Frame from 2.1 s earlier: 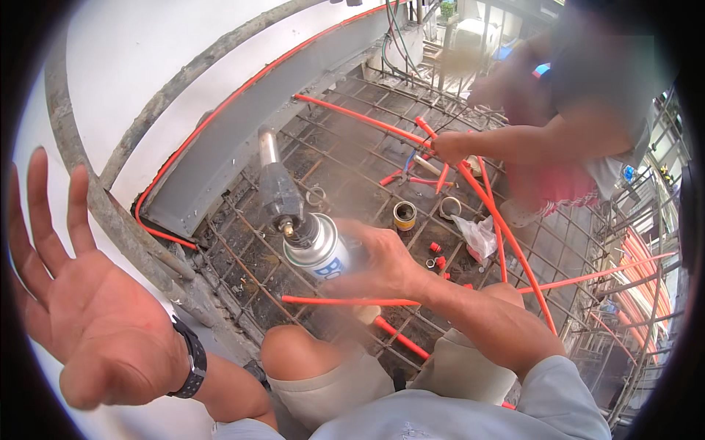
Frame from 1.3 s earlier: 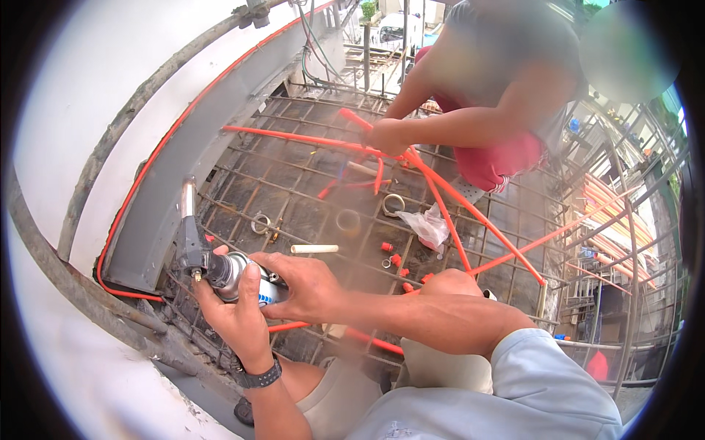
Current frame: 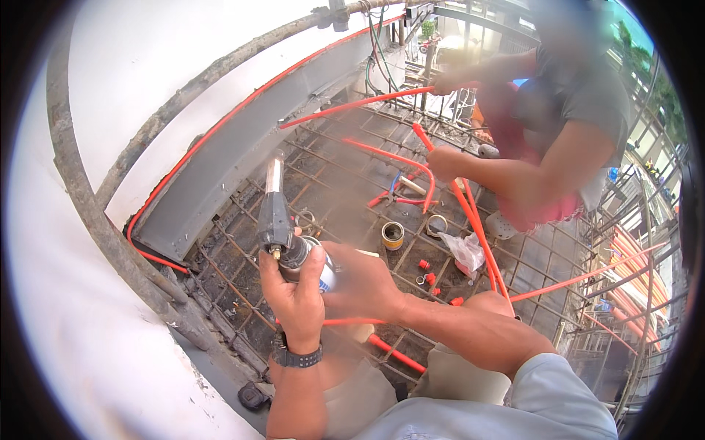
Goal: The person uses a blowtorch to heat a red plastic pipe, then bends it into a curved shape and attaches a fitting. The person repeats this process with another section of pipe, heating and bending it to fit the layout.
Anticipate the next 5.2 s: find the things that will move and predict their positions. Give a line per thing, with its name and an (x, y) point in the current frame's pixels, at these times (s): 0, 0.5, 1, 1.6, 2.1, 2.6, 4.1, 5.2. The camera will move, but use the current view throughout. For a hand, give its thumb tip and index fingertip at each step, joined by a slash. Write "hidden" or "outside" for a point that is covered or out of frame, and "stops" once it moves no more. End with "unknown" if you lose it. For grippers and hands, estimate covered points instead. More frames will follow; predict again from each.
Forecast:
butane blowtorch with white and blue canister: (300, 256) (262, 269) (222, 286) (236, 286) (238, 283) (238, 283) (269, 276) (283, 287)
small green lighter: hidden (379, 232) (385, 288) hidden hidden hidden hidden (349, 293)
left hand: (312, 252)/(294, 232) (244, 257)/(245, 237) (190, 271)/(203, 254) (211, 277)/(214, 258) (217, 274)/(220, 261) (214, 271)/(220, 259) (248, 265)/(249, 246) (256, 281)/(260, 242)
right hand: (315, 299)/(318, 244) (351, 240)/(353, 236) (381, 297)/(385, 291) (417, 322)/(415, 319) (407, 316)/(409, 315) (413, 312)/(413, 310) (451, 292)/(450, 287) (335, 339)/(315, 289)

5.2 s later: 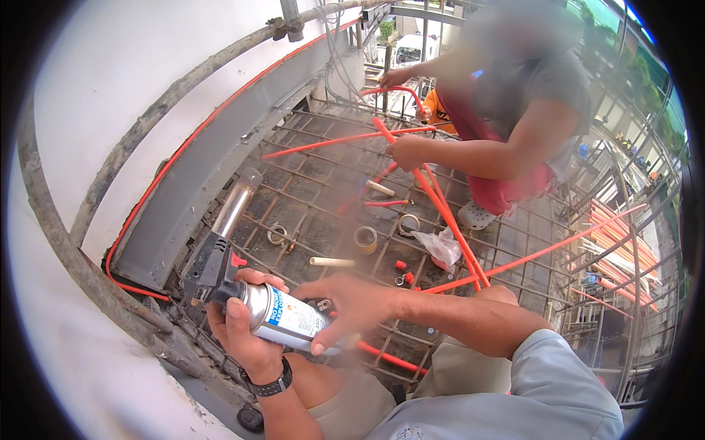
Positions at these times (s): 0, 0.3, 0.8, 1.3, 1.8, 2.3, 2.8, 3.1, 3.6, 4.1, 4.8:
butane blowtorch with white and blue canister: (259, 308) (260, 292) (245, 292) (208, 356) (189, 378) (189, 378) (189, 402) (185, 403) (185, 403) (182, 401) (200, 376)
small green lighter: (325, 306) (322, 307) (304, 307) (265, 364) (255, 386) (339, 279) hidden hidden hidden hidden (340, 274)
left hand: (230, 307)/(230, 266) (217, 297)/(218, 257) (190, 279)/(197, 270) (137, 336)/(155, 317) (121, 372)/(129, 344) (126, 369)/(135, 340) (124, 401)/(125, 368) (122, 402)/(126, 368) (125, 404)/(128, 368) (128, 400)/(131, 367) (140, 383)/(150, 372)
right hand: (318, 353)/(292, 305) (306, 348)/(286, 304) (286, 345)/(275, 305) (263, 394)/(252, 363) (253, 403)/(237, 369) (330, 291)/(336, 288) (384, 304)/(384, 300) (392, 305)/(392, 302) (392, 303)/(390, 302) (388, 304)/(387, 303) (329, 281)/(335, 273)

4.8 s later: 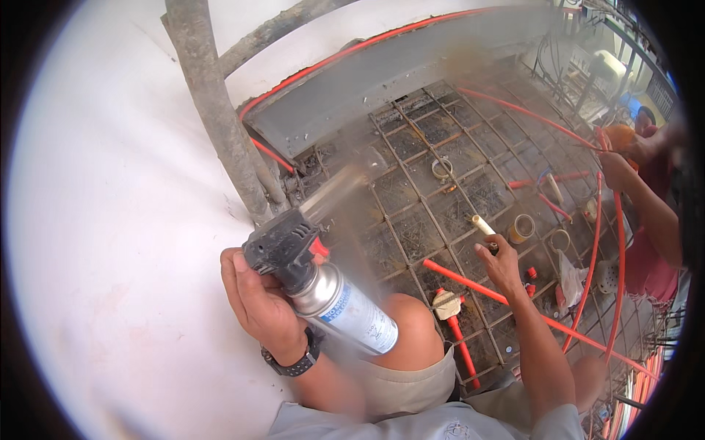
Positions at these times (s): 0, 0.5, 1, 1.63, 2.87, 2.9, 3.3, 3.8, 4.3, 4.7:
butane blowtorch with white and blue canister: (317, 288) (327, 290) (339, 293) (336, 292) (305, 287) (300, 282) (282, 262) (288, 259) (326, 257) (350, 252)
small green lighter: (492, 247) (523, 225) (507, 247) (454, 221) (466, 276) (466, 275) hidden hidden hidden (482, 353)
left hand: (227, 264)/(249, 254) (245, 260)/(267, 252) (264, 265)/(285, 266) (263, 268)/(283, 269) (222, 271)/(243, 259) (221, 268)/(243, 250) (222, 243)/(243, 226) (242, 240)/(262, 224) (265, 237)/(280, 236) (298, 234)/(315, 236)
right hand: (480, 248)/(488, 244) (504, 218)/(507, 215) (450, 205)/(463, 205) (419, 188)/(435, 197) (463, 275)/(466, 270) (463, 280)/(465, 273) (467, 337)/(469, 332) (474, 353)/(476, 349) (471, 339)/(478, 333) (390, 292)/(394, 245)

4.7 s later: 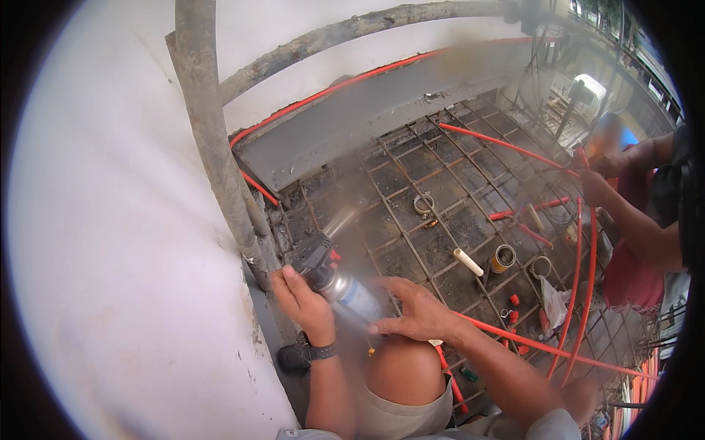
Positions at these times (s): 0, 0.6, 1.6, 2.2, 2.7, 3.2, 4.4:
butane blowtorch with white and blue canister: (336, 286) (384, 304) (365, 298) (433, 305) (520, 336) (537, 349) (519, 391)
left hand: (286, 268)/(302, 270) (356, 289)/(357, 283) (332, 303)/(328, 290) (450, 338)/(433, 272) (525, 344)/(503, 310) (526, 376)/(524, 338) (413, 247)/(414, 254)
right hand: (376, 324)/(378, 279) (387, 332)/(389, 295) (381, 327)/(372, 282) (454, 335)/(417, 294) (500, 386)/(518, 294) (528, 369)/(537, 330) (508, 402)/(519, 377)

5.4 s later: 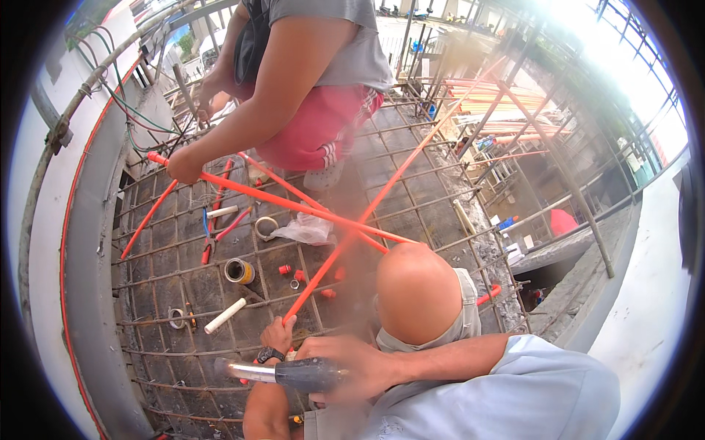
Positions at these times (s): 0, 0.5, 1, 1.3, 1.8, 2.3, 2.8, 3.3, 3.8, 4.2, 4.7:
butane blowtorch with white and blue canister: (308, 376) (354, 348) (358, 353) (360, 352) (361, 350) (366, 340) (359, 348) (356, 354) (356, 342) (354, 354) (367, 335)
long red plastic pipe: (350, 236) (323, 242) (291, 269) (290, 267) (295, 267) (310, 254) (307, 265) (301, 272) (308, 273) (310, 267) (318, 257)
left hand: (295, 318)/(283, 327) (282, 321)/(273, 318) (250, 340)/(244, 333) (247, 341)/(242, 336) (257, 334)/(251, 330) (270, 331)/(263, 320) (269, 338)/(264, 329) (240, 315)/(256, 332) (257, 330)/(259, 339) (261, 335)/(264, 345) (279, 337)/(270, 336)
right hand: (316, 394)/(300, 371) (351, 366)/(336, 344) (354, 358)/(346, 348) (350, 362)/(347, 350) (350, 358)/(350, 348) (352, 343)/(355, 339) (345, 355)/(352, 350) (343, 357)/(351, 352) (343, 354)/(349, 349) (341, 360)/(349, 356) (352, 349)/(360, 345)

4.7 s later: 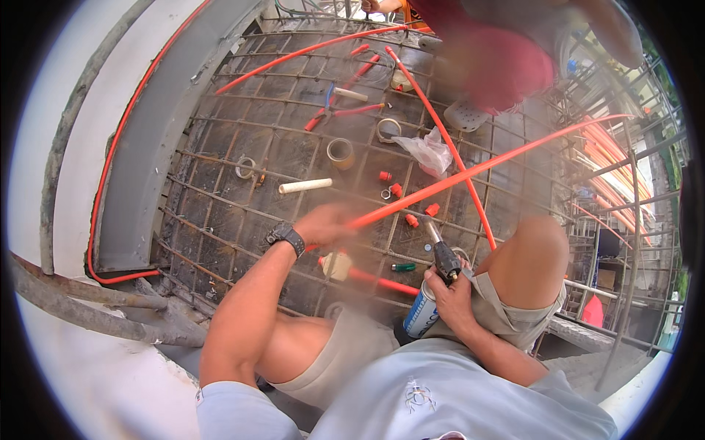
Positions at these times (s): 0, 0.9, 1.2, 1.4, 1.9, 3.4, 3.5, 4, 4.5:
butane blowtorch with white and blue canister: (441, 277) (442, 275) (436, 277) (428, 282) (428, 281) (435, 277) (424, 287) (423, 280) (439, 271)
left hand: (354, 232)/(345, 227) (357, 232)/(349, 220) (360, 231)/(351, 221) (361, 234)/(351, 225) (363, 229)/(351, 235) (362, 229)/(352, 234) (361, 230)/(352, 234) (362, 230)/(352, 235) (355, 214)/(349, 227)

